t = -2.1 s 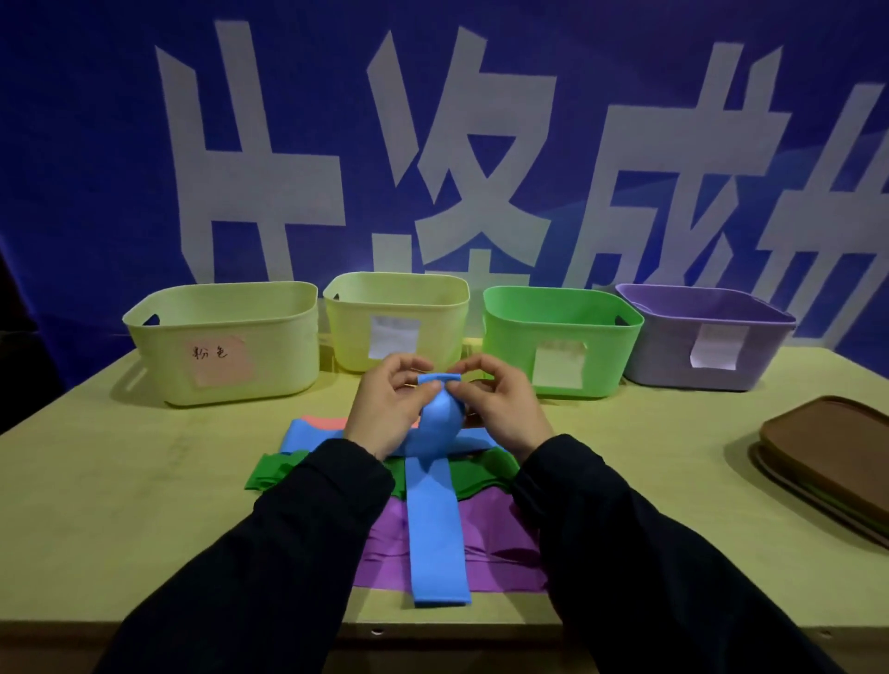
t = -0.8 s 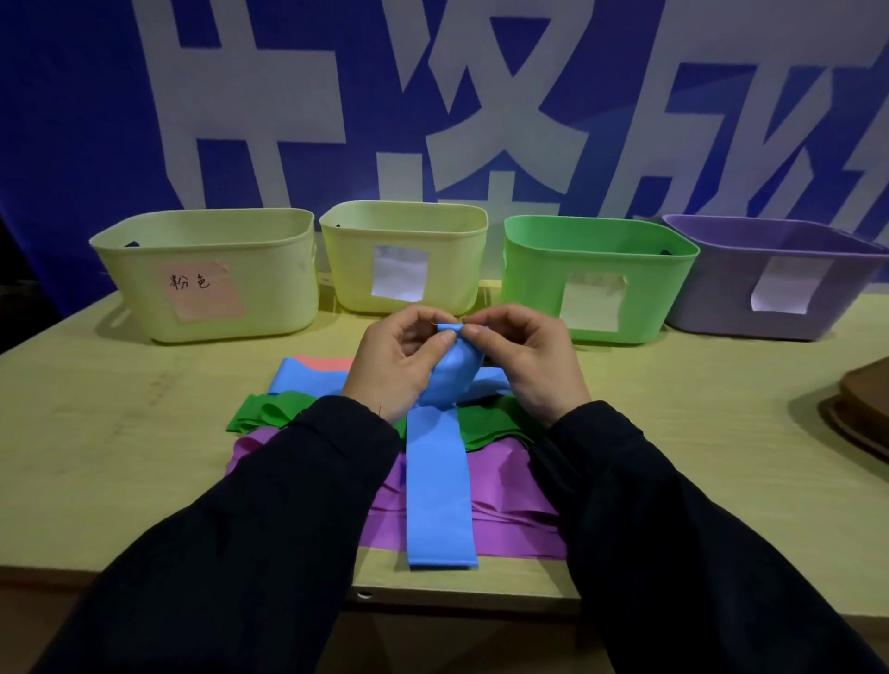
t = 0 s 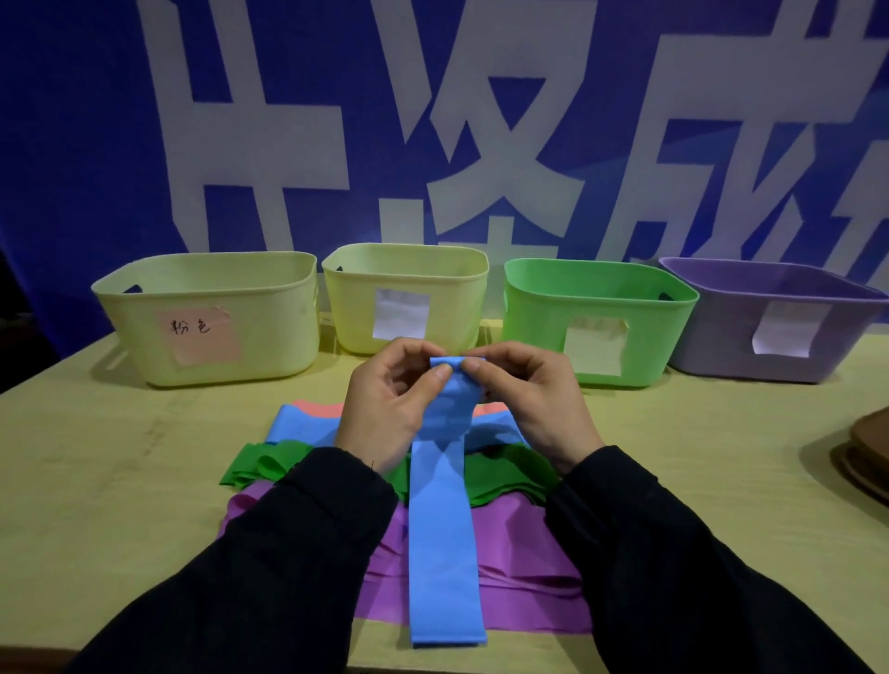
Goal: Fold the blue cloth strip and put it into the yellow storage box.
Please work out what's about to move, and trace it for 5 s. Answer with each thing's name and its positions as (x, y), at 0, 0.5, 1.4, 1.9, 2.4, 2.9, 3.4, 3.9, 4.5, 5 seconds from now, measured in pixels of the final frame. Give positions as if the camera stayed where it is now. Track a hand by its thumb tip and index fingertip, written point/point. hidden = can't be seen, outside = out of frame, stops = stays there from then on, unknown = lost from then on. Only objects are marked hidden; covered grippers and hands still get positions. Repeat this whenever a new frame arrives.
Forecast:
blue cloth strip: (442, 489) (442, 491) (442, 459) (469, 449) (486, 389) (481, 374) (479, 383) (481, 397) (477, 396) (473, 388)
left hand: (442, 372)/(444, 360) (442, 370)/(447, 353) (429, 344)/(435, 356) (449, 361)/(452, 351) (451, 358)/(463, 346) (456, 357)/(437, 343) (443, 354)/(455, 331) (450, 368)/(450, 347) (445, 364)/(455, 347) (440, 355)/(449, 327)
right hand: (467, 366)/(463, 361) (470, 370)/(468, 359) (456, 350)/(455, 337) (475, 359)/(490, 363) (462, 370)/(470, 369) (471, 369)/(474, 370) (469, 365)/(465, 354) (462, 370)/(464, 370) (465, 369)/(469, 371) (471, 366)/(475, 378)

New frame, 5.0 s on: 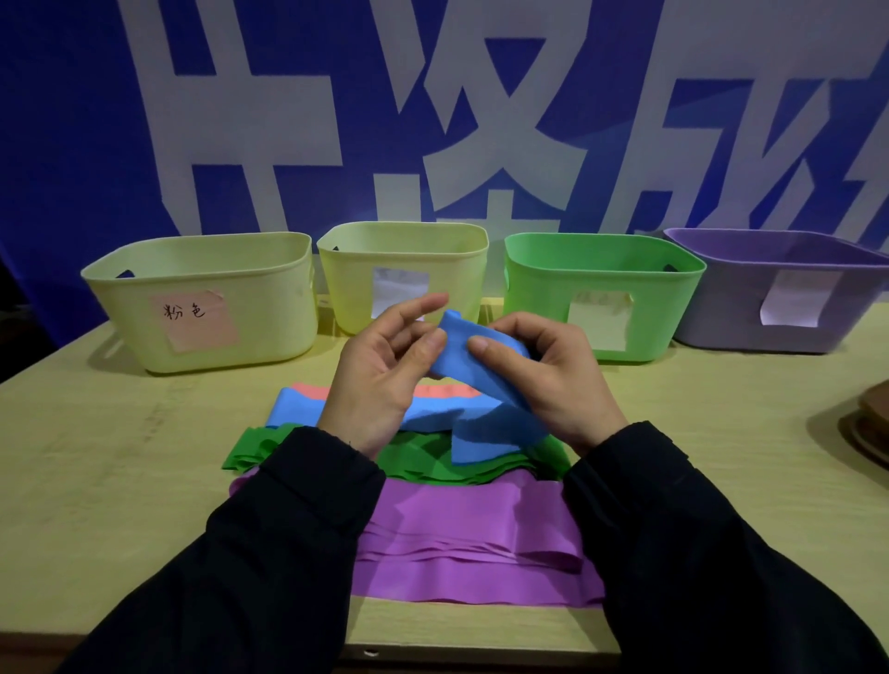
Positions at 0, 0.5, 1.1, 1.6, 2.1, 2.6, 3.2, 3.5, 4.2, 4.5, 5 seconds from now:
blue cloth strip: (475, 366) (472, 363) (470, 363) (471, 356) (485, 351) (491, 354) (493, 373) (486, 373) (469, 369) (476, 371) (480, 365)
left hand: (440, 333)/(449, 303) (439, 333)/(440, 307) (447, 335)/(449, 310) (441, 331)/(440, 304) (435, 331)/(442, 305) (443, 339)/(448, 307) (465, 361)/(452, 350) (468, 362)/(454, 355) (450, 340)/(435, 330) (450, 341)/(439, 327) (451, 340)/(454, 320)
right hand: (472, 343)/(477, 356) (466, 350)/(473, 352) (469, 347)/(480, 354) (475, 348)/(493, 362) (498, 339)/(513, 349) (505, 340)/(522, 358) (497, 361)/(497, 360) (493, 362)/(474, 360) (482, 358)/(470, 353) (480, 363)/(492, 371) (488, 350)/(490, 355)

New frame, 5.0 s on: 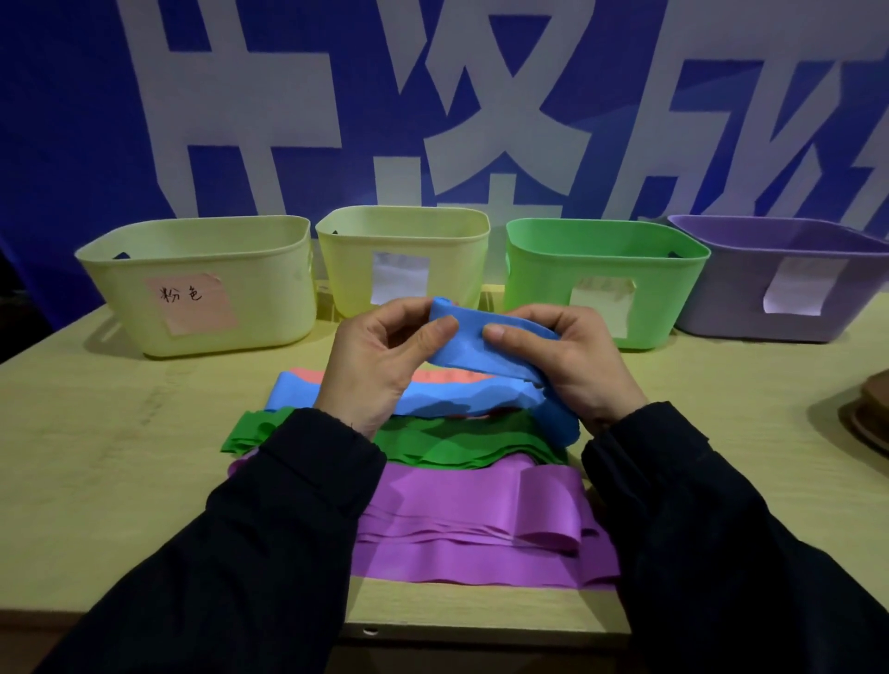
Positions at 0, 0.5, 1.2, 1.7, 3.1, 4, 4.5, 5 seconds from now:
left hand: (451, 323)/(455, 303) (458, 331)/(456, 300) (443, 329)/(445, 306) (445, 327)/(441, 300) (447, 330)/(459, 310) (448, 329)/(449, 292) (448, 327)/(436, 301) (446, 324)/(457, 299)
right hand: (489, 333)/(491, 338) (478, 338)/(480, 348) (478, 362)/(493, 356) (501, 343)/(512, 348) (496, 330)/(511, 342) (511, 319)/(532, 331) (512, 317)/(525, 331) (508, 320)/(520, 334)

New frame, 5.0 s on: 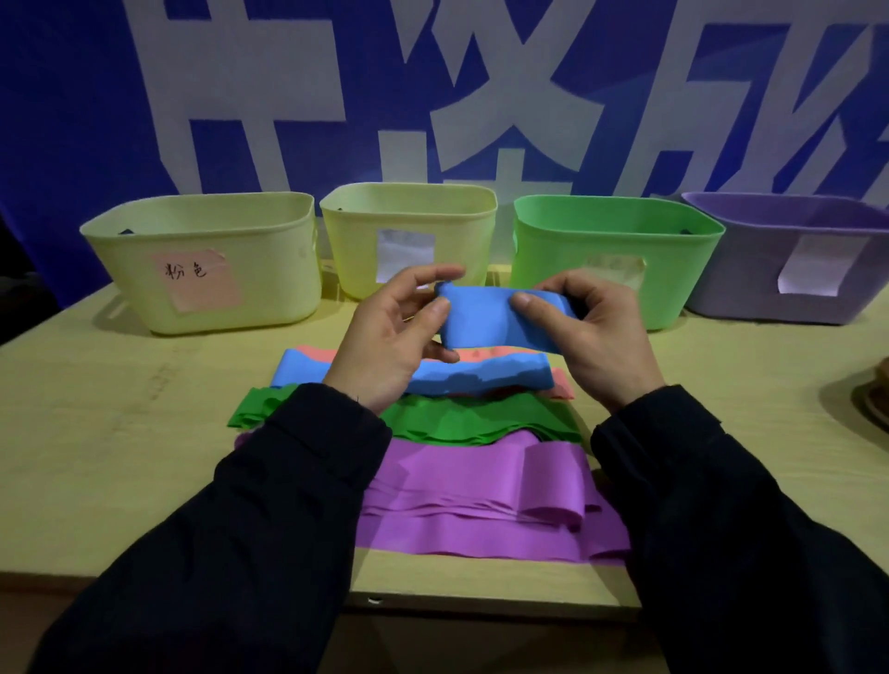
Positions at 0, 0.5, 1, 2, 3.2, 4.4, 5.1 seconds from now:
left hand: (451, 301)/(463, 275) (475, 321)/(447, 292) (459, 307)/(475, 290) (464, 311)/(471, 283) (452, 299)/(429, 266) (456, 307)/(440, 286) (438, 289)/(456, 255)
right hand: (515, 297)/(527, 311) (513, 294)/(523, 306) (500, 304)/(513, 316) (502, 309)/(517, 321) (508, 317)/(523, 306) (533, 294)/(536, 291) (529, 291)/(534, 291)

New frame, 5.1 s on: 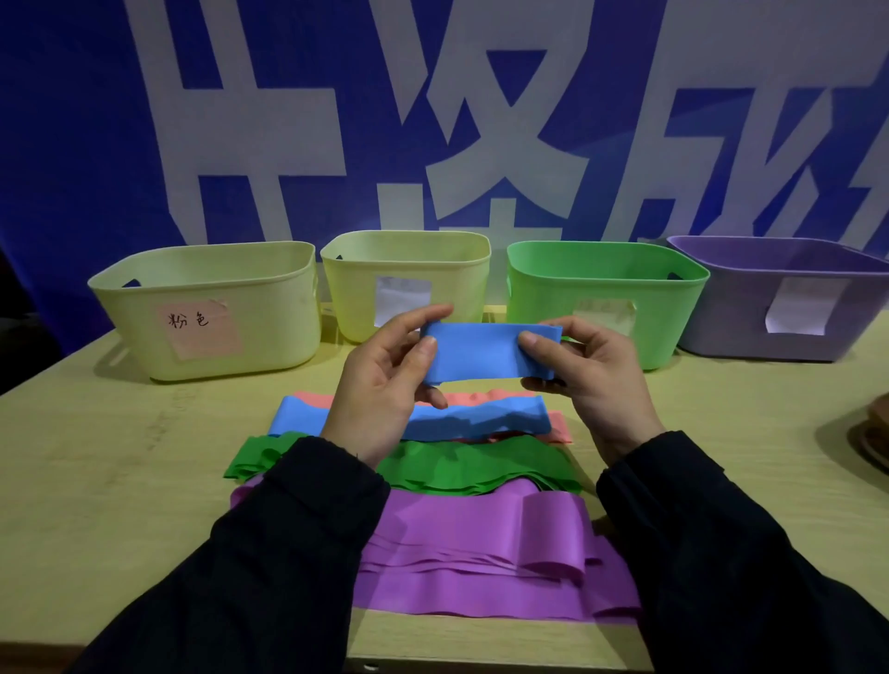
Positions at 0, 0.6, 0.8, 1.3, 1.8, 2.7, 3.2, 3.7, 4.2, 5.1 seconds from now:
blue cloth strip: (483, 352) (481, 353) (481, 358) (481, 358) (478, 366) (478, 361) (478, 362) (475, 360) (473, 362) (467, 363)
left hand: (434, 339)/(450, 308) (434, 339)/(442, 313) (435, 341)/(450, 310) (448, 349)/(439, 334) (445, 350)/(460, 333) (457, 358)/(434, 338) (457, 360)/(432, 342) (449, 349)/(455, 321) (448, 348)/(459, 324) (460, 361)/(448, 329)
right hand: (523, 339)/(527, 339) (515, 345)/(518, 343) (509, 349)/(512, 347) (522, 345)/(520, 345) (509, 352)/(505, 352) (517, 346)/(515, 347) (518, 346)/(515, 350) (511, 349)/(507, 346) (505, 351)/(507, 350) (491, 366)/(492, 357)

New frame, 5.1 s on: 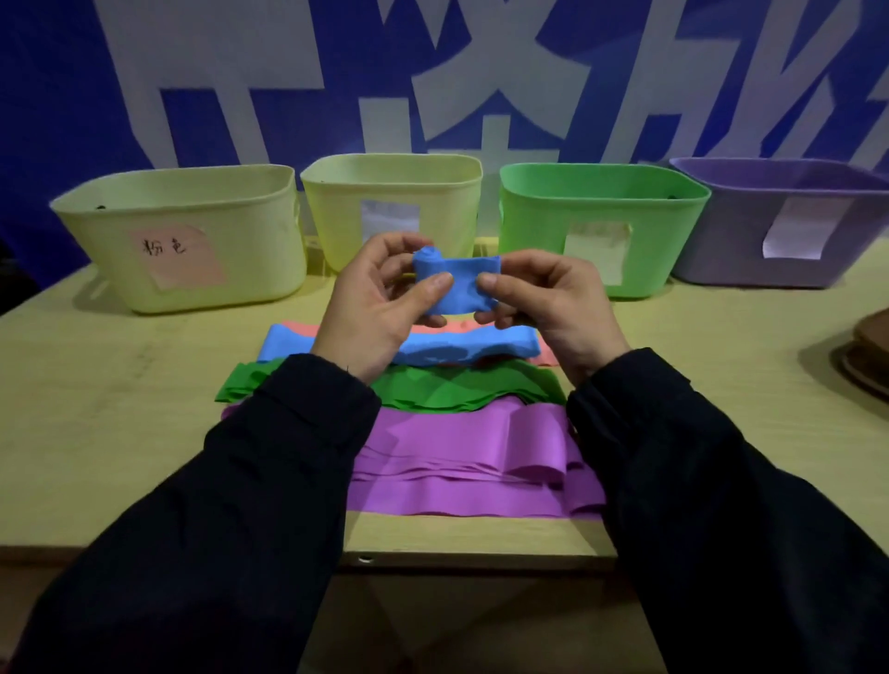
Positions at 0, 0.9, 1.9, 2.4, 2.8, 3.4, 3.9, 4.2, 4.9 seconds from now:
blue cloth strip: (456, 282) (458, 285) (453, 285) (442, 245) (406, 152) hidden hidden hidden hidden
blue cloth strip: (410, 347) (410, 347) (410, 347) (410, 347) (410, 347) (410, 347) (410, 347) (410, 347) (360, 276)
left hand: (448, 280)/(435, 246) (449, 280)/(461, 239) (441, 304)/(463, 269) (444, 250)/(432, 226) (384, 162)/(374, 127) (358, 233)/(362, 237) (265, 291)/(259, 302) (285, 332)/(251, 359) (287, 161)/(283, 157)
right hand: (480, 285)/(481, 277) (474, 282)/(477, 275) (458, 298)/(476, 264) (454, 259)/(458, 248) (411, 156)/(421, 149) (393, 214)/(404, 224) (364, 216)/(378, 232) (337, 200)/(346, 211) (425, 239)/(430, 251)

